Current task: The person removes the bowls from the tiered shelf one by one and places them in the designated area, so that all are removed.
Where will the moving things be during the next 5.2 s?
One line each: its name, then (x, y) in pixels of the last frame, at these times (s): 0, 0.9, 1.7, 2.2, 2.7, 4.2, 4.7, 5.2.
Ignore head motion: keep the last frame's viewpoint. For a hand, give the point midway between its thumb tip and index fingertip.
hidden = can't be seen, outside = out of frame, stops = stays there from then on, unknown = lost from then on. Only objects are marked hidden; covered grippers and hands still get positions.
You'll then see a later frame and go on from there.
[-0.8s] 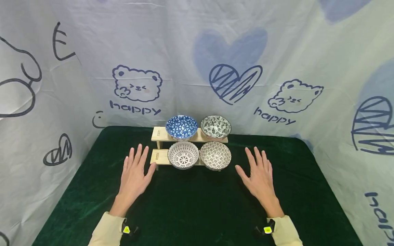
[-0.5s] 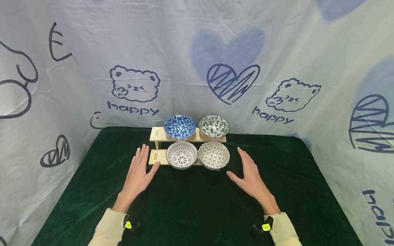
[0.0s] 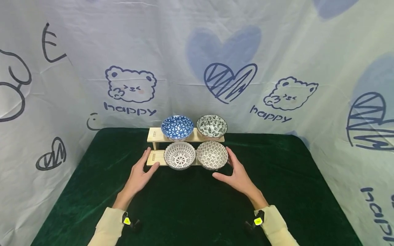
beige lattice-patterned bowl: (212, 155) (212, 155) (212, 155) (212, 155) (212, 155) (241, 152) (241, 146) (240, 144)
right hand: (218, 157) (213, 153) (213, 153) (213, 153) (213, 154) (241, 152) (240, 147) (239, 144)

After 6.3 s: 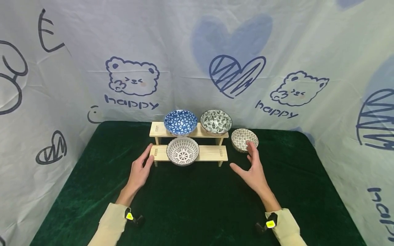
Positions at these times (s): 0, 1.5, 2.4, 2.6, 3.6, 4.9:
right hand: (236, 150) (191, 151) (188, 149) stops

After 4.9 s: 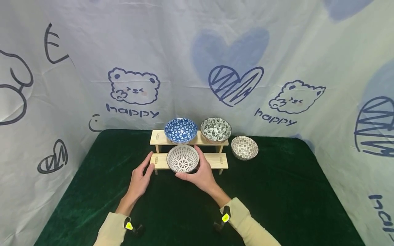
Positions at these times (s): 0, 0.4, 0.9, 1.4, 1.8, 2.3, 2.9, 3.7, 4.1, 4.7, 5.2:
white bowl with radial pattern: (183, 159) (186, 160) (200, 159) (214, 161) (226, 160) (241, 158) (266, 148) (274, 151) stops
right hand: (185, 157) (188, 157) (202, 157) (215, 158) (227, 158) (241, 157) (263, 147) (271, 150) stops

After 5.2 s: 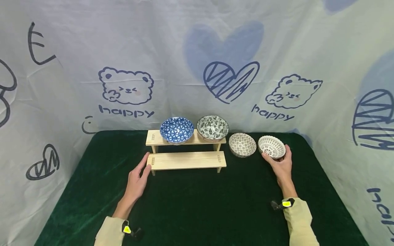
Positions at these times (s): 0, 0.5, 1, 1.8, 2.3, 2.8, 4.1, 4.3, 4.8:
right hand: (270, 147) (273, 145) (275, 142) (242, 140) (222, 135) (218, 130) (214, 128) stops

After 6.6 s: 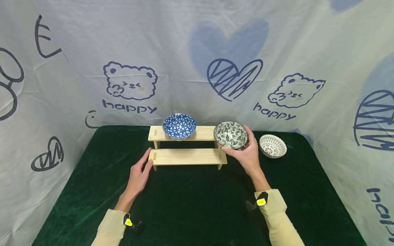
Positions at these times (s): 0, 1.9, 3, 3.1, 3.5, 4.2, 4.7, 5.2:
green floral bowl: (231, 135) (251, 169) stops
right hand: (231, 135) (249, 166) (255, 162) (256, 160) (246, 154) (212, 144) (196, 134) (189, 130)

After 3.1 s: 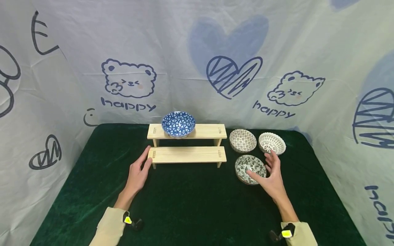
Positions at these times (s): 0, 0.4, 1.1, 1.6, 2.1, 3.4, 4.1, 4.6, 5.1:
blue patterned bowl: (179, 124) (179, 124) (179, 124) (179, 124) (179, 124) (181, 126) (194, 134) (206, 139) (222, 144)
right hand: (255, 158) (246, 152) (211, 142) (195, 132) (188, 128) (184, 126) (196, 133) (208, 138) (223, 143)

